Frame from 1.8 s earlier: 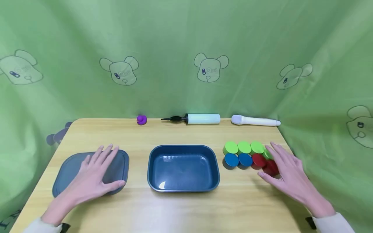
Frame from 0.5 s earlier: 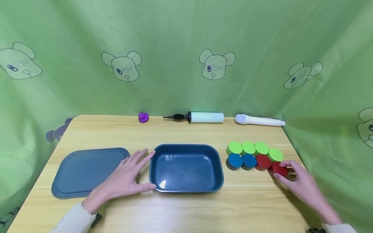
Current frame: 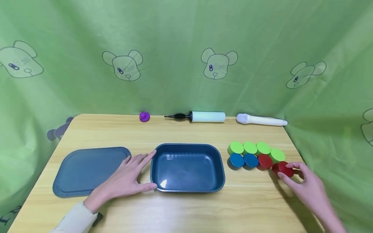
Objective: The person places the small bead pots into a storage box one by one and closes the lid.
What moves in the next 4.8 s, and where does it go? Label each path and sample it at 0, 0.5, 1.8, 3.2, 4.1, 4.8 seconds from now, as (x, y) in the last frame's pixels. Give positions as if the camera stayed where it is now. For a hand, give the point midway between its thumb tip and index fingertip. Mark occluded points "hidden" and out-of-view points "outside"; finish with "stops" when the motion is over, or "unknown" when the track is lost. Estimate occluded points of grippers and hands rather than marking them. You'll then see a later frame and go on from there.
red-lidded bead pot: (283, 170) (281, 167) (204, 156) (167, 159) stops
right hand: (290, 170) (287, 166) (214, 157) (177, 159) (193, 155) (245, 150)

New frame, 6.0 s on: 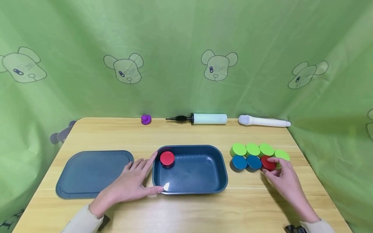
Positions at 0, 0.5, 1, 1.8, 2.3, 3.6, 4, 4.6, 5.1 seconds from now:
red-lidded bead pot: (268, 164) (269, 164) (273, 165) (254, 157) (234, 154) (186, 157) (182, 160) stops
right hand: (273, 164) (274, 165) (280, 164) (262, 157) (242, 154) (195, 159) (192, 162) (194, 159) (200, 158)

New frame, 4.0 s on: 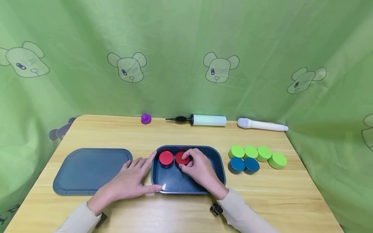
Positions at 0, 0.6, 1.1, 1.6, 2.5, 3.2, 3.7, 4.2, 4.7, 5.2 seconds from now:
blue-lidded bead pot: (251, 166) (251, 166) (251, 166) (251, 166) (251, 166) (251, 166) (253, 165) (254, 166) (260, 166) (253, 163)
right hand: (191, 162) (193, 159) (199, 158) (210, 158) (243, 159) (260, 166) (257, 167) (259, 166) (264, 164) (258, 162)

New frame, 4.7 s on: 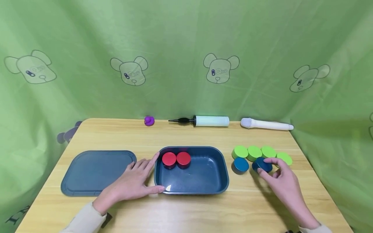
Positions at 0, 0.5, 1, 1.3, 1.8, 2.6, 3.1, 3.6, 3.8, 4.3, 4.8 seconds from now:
blue-lidded bead pot: (262, 166) (255, 162) (236, 160) (227, 156) (209, 155) (198, 159) stops
right hand: (268, 164) (261, 162) (244, 161) (233, 159) (216, 157) (206, 160) (207, 160) (216, 160) (224, 159) (243, 163) (247, 165)

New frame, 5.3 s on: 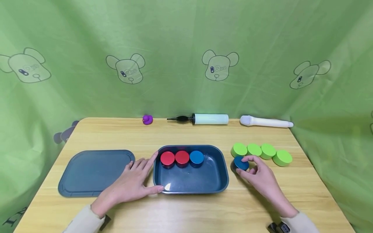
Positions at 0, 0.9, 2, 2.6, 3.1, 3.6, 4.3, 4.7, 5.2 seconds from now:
blue-lidded bead pot: (241, 164) (224, 157) (211, 162) stops
right hand: (248, 164) (233, 158) (220, 165) (222, 163) (232, 157) (267, 151) (290, 156) (288, 158) (291, 159)

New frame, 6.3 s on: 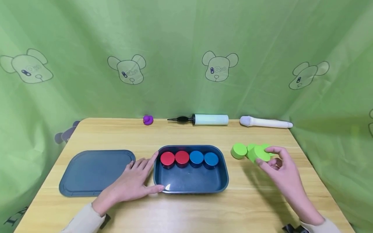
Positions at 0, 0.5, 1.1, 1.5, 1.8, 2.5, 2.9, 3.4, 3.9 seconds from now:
green-lidded bead pot: (259, 155) (228, 155) (193, 165) (176, 172) (170, 175) (165, 174) stops
right hand: (268, 154) (238, 155) (202, 167) (186, 174) (179, 177) (178, 176) (181, 174) (194, 168) (213, 161)

